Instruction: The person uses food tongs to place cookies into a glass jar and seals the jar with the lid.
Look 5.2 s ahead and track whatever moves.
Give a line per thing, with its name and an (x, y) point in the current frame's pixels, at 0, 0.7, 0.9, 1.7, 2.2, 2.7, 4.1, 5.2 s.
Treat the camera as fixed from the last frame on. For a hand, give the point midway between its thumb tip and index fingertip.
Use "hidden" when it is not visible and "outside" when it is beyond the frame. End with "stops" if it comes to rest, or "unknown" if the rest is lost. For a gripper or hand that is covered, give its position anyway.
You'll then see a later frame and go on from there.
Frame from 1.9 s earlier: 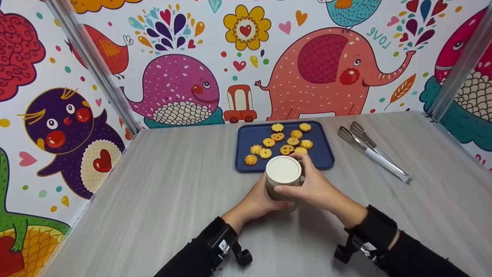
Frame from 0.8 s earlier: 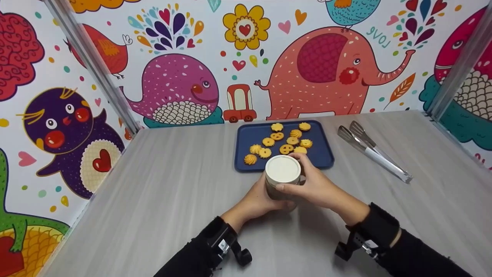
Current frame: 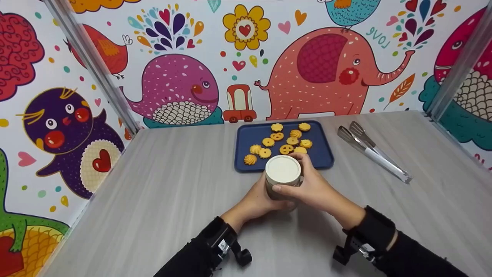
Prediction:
white jar lid: (283, 169) (282, 169) (283, 169) (283, 169) (282, 169) (283, 169) (283, 168) (306, 147)
right hand: (282, 174) (281, 174) (281, 173) (281, 174) (280, 174) (279, 174) (280, 172) (303, 150)

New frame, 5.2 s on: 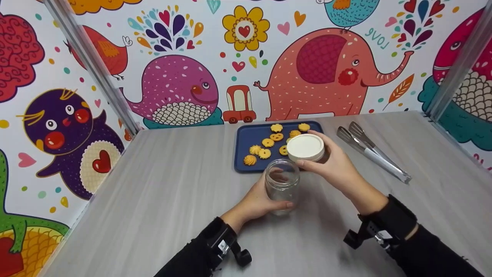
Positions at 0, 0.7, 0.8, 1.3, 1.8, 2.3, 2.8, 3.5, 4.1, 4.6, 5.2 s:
white jar lid: (305, 147) (315, 149) (315, 149) (312, 153) (317, 171) (320, 184) (320, 188) (325, 189) stops
right hand: (303, 151) (307, 148) (309, 148) (308, 157) (312, 177) (315, 193) (316, 198) (340, 159) (380, 160) (385, 168) (376, 163)

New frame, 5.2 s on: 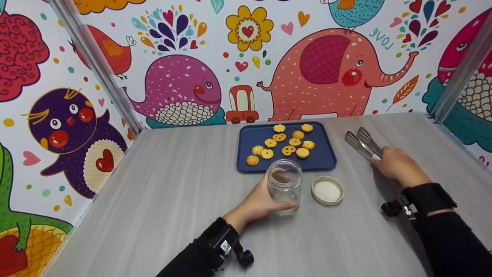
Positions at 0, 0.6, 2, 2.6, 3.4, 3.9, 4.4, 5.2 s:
metal food tongs: (374, 153) (376, 150) (326, 156) (323, 159) (323, 158) (328, 154) (335, 143) (325, 146)
round golden cookie: (302, 153) (302, 153) (302, 153) (302, 153) (305, 151) (308, 144) (309, 131) (296, 129)
right hand: (380, 164) (382, 159) (332, 163) (330, 166) (330, 167) (334, 162) (340, 152) (335, 152)

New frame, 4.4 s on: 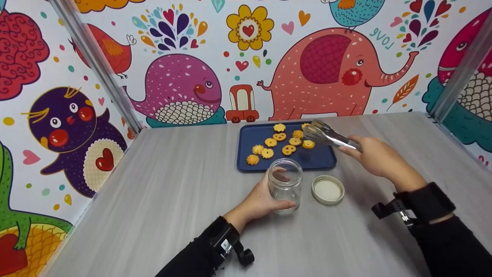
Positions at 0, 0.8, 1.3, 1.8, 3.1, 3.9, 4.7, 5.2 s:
metal food tongs: (338, 140) (332, 139) (322, 154) (321, 162) (321, 163) (330, 141) (334, 147) (329, 148)
round golden cookie: (310, 130) (296, 129) (288, 150) (283, 162) (288, 196) stops
right hand: (341, 151) (335, 151) (330, 162) (330, 170) (329, 171) (336, 150) (339, 157) (333, 157)

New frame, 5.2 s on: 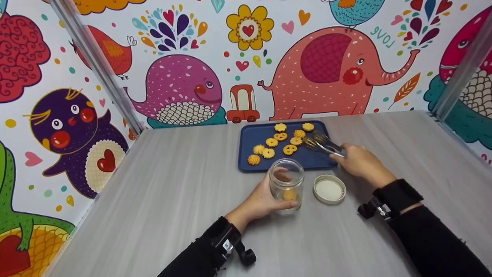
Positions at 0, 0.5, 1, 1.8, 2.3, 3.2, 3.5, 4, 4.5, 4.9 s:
metal food tongs: (330, 148) (327, 147) (331, 152) (333, 153) (331, 154) (334, 147) (335, 145) (333, 138) (327, 136) (321, 140)
flower-shaped yellow cookie: (310, 143) (309, 142) (319, 145) (318, 148) (318, 148) (317, 143) (317, 138) (311, 131) (303, 128) (295, 133)

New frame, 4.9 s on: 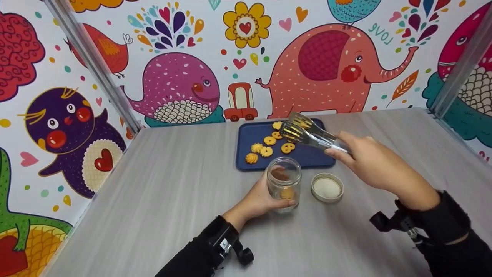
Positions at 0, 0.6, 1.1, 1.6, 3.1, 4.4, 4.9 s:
metal food tongs: (319, 138) (314, 155) (311, 162) (310, 162) (311, 163) (318, 146) (312, 151)
flower-shaped yellow cookie: (293, 131) (286, 153) (285, 163) (285, 163) (281, 195) stops
right hand: (328, 155) (323, 165) (322, 173) (322, 173) (321, 171) (325, 155) (318, 161)

